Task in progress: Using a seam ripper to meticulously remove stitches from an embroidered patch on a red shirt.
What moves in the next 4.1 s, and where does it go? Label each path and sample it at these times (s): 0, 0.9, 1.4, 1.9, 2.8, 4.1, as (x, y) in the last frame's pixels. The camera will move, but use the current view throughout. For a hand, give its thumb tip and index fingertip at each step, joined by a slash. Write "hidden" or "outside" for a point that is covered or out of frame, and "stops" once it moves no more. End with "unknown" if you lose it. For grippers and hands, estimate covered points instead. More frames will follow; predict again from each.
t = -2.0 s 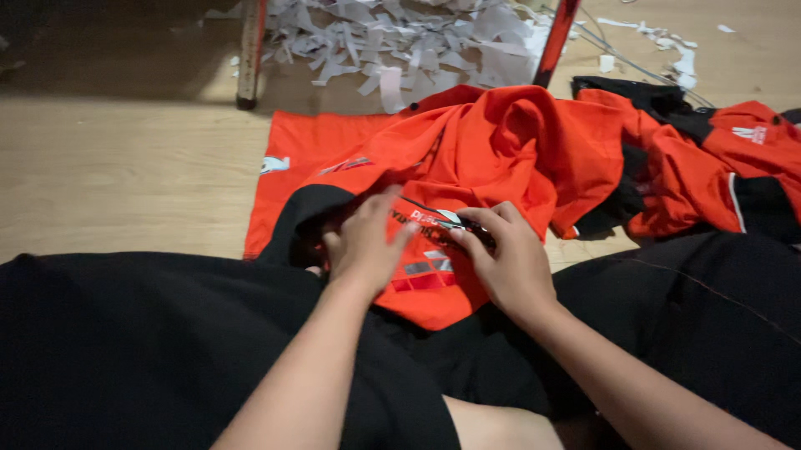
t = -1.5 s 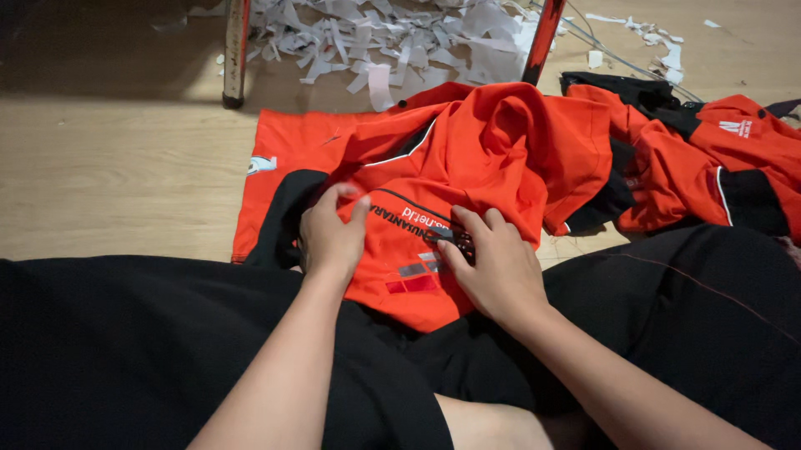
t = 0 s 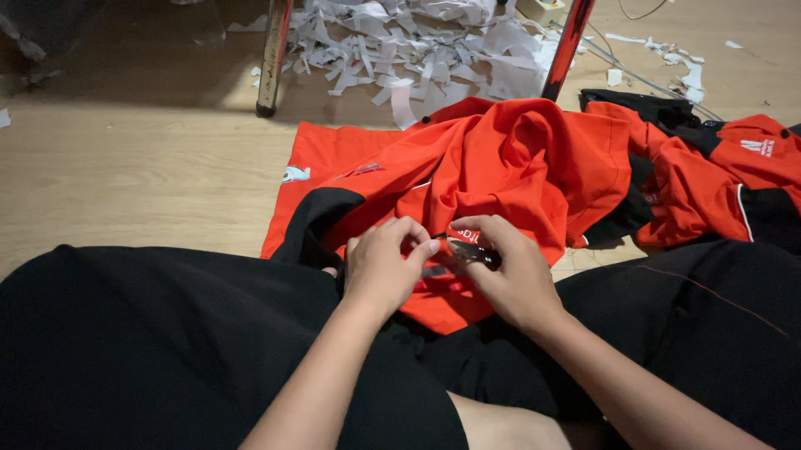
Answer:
small black thread snips: (471, 252) (485, 245) (487, 244) (461, 243) (450, 254) (443, 249)
left hand: (433, 245)/(427, 246) (454, 261)/(451, 260) (427, 247)/(433, 258) (455, 262)/(449, 256) (441, 257)/(438, 259) (437, 257)/(436, 256)
right hand: (453, 254)/(450, 222) (471, 244)/(466, 259) (465, 235)/(465, 261) (446, 252)/(449, 233) (457, 264)/(444, 241) (457, 253)/(440, 241)

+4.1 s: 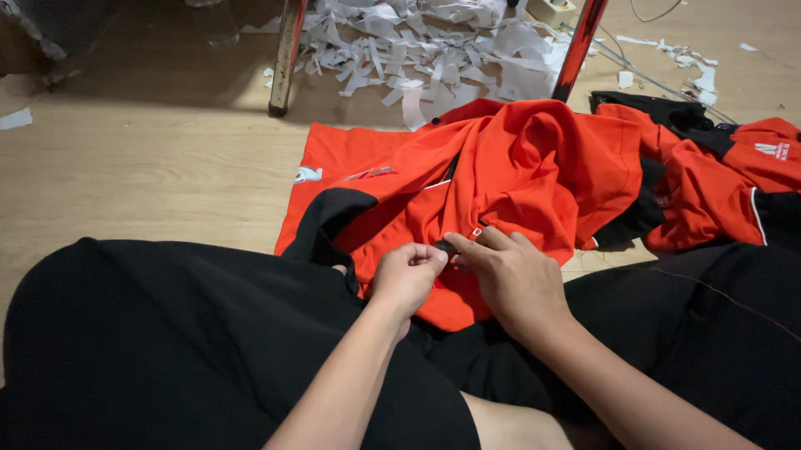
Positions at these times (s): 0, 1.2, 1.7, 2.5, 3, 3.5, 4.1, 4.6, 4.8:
small black thread snips: (452, 249) (481, 256) (481, 265) (423, 219) (415, 217) (426, 211) (535, 248) (550, 228) (539, 229)
left hand: (445, 257)/(444, 256) (428, 218)/(424, 221) (435, 253)/(397, 212) (402, 202)/(400, 206) (395, 202)/(398, 207) (398, 200)/(399, 207) (397, 267)/(397, 219) (480, 251)/(447, 218) (450, 251)/(419, 216)
right hand: (466, 253)/(449, 241) (477, 267)/(457, 234) (503, 280)/(481, 260) (433, 234)/(428, 222) (424, 232)/(416, 213) (435, 226)/(431, 207) (522, 235)/(526, 218) (521, 220)/(518, 248) (515, 227)/(514, 239)

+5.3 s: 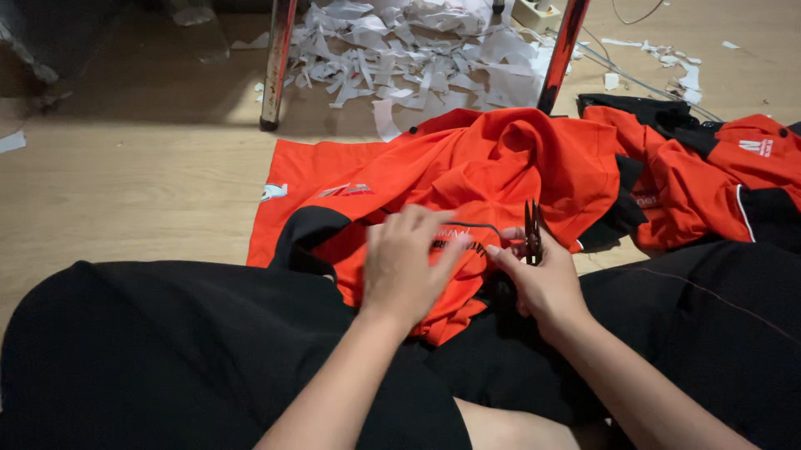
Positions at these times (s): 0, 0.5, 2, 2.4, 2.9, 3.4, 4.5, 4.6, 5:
small black thread snips: (533, 235) (514, 223) (513, 237) (519, 235) (523, 234) (508, 242) (498, 244) stops
left hand: (465, 241)/(455, 218) (494, 243)/(490, 234) (501, 274)/(477, 223) (497, 252)/(492, 250) (507, 265)/(490, 221) (479, 234)/(466, 233) (493, 241)/(473, 241) stops
right hand: (491, 249)/(503, 239) (508, 239)/(500, 229) (503, 245)/(505, 219) (508, 240)/(511, 214) (512, 240)/(516, 212) (500, 255)/(504, 220) (502, 265)/(496, 233) (502, 264)/(496, 232) (497, 262)/(492, 237)

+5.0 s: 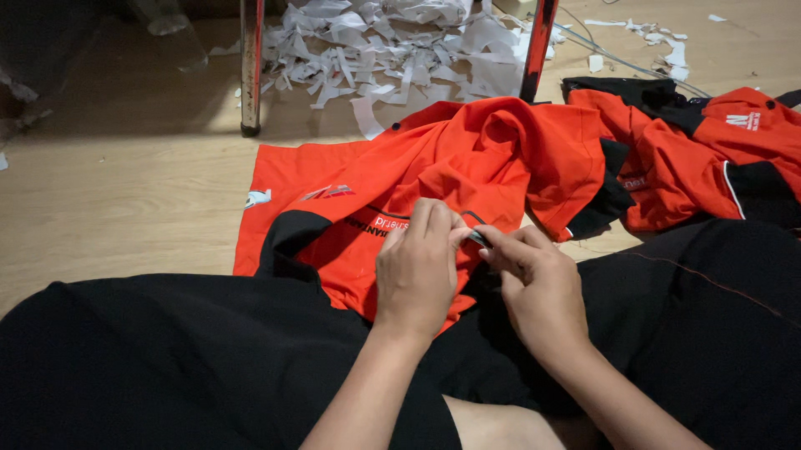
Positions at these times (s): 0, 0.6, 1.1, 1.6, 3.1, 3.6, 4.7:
red embroidered polo shirt: (431, 200) (428, 205) (439, 200) (456, 198) (466, 193) stops
small black thread snips: (481, 239) (460, 279) (466, 246) (493, 265) (471, 240) (478, 219) (486, 250)
left hand: (472, 230)/(455, 235) (389, 256)/(372, 204) (359, 231)/(338, 200) (353, 225)/(326, 191) (447, 267)/(444, 279) (438, 255)/(439, 255) (448, 242)/(452, 236)
right hand: (483, 254)/(476, 229) (459, 272)/(456, 250) (490, 261)/(486, 238) (511, 285)/(507, 271) (450, 242)/(450, 209) (446, 213)/(447, 212) (456, 238)/(460, 239)

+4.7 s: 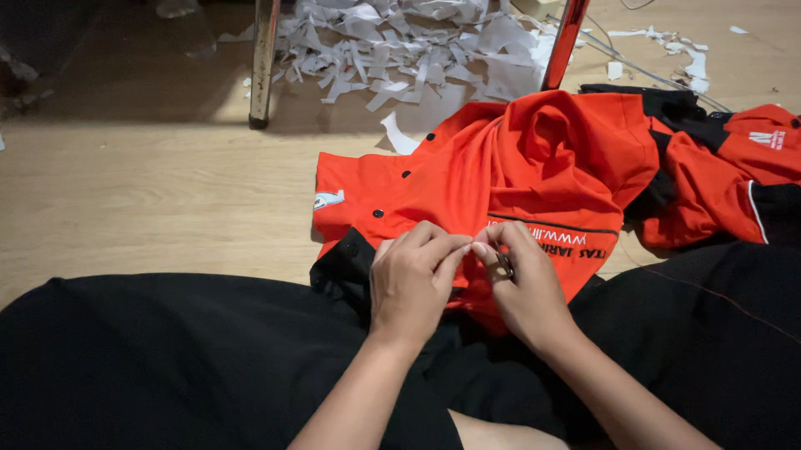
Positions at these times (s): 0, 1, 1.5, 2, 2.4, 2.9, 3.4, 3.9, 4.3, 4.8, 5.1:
small black thread snips: (504, 261) (480, 269) (488, 248) (470, 250) (472, 253) (487, 243) (459, 252) (450, 264) (536, 227) (489, 244) (476, 245)
left hand: (467, 252)/(470, 245) (458, 254)/(453, 271) (452, 241)/(452, 263) (442, 236)/(447, 253) (440, 238)/(444, 256) (441, 230)/(444, 241) (406, 219)/(411, 231) (415, 220)/(419, 234) (476, 241)/(412, 225) (437, 226)/(432, 243) (438, 235)/(425, 257)
right hand: (474, 247)/(477, 248) (462, 264)/(471, 274) (463, 253)/(471, 232) (472, 271)/(469, 241) (475, 274)/(471, 243) (477, 255)/(482, 231) (462, 272)/(457, 247) (457, 276)/(454, 265) (525, 224)/(538, 215) (479, 255)/(487, 232) (472, 259)/(476, 238)

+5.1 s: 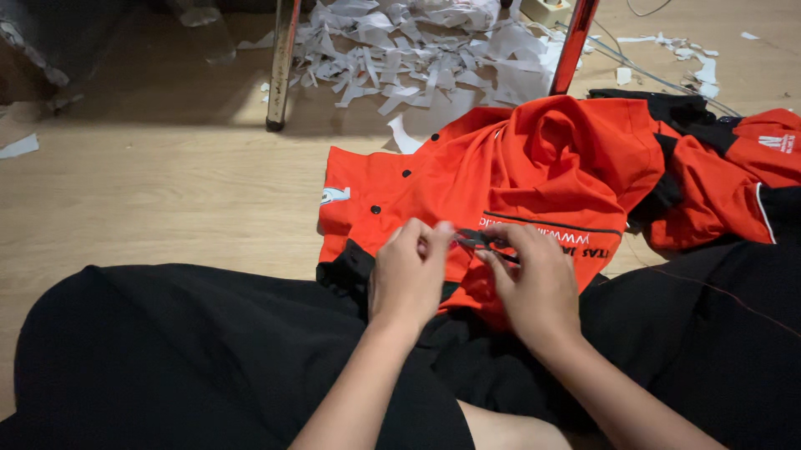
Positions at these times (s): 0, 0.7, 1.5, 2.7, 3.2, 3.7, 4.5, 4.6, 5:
small black thread snips: (483, 243) (471, 239) (512, 238) hidden hidden hidden (486, 270) (485, 265) (480, 258)
left hand: (447, 231)/(434, 253) (448, 239)/(449, 257) (475, 233)/(472, 236) (451, 248)/(434, 237) (443, 268)/(436, 229) (441, 252)/(434, 231) (418, 237)/(410, 235) (423, 246)/(411, 232) (431, 251)/(426, 243)
right hand: (479, 256)/(483, 236) (475, 252)/(474, 235) (497, 239)/(506, 225) (567, 166)/(575, 189) unknown

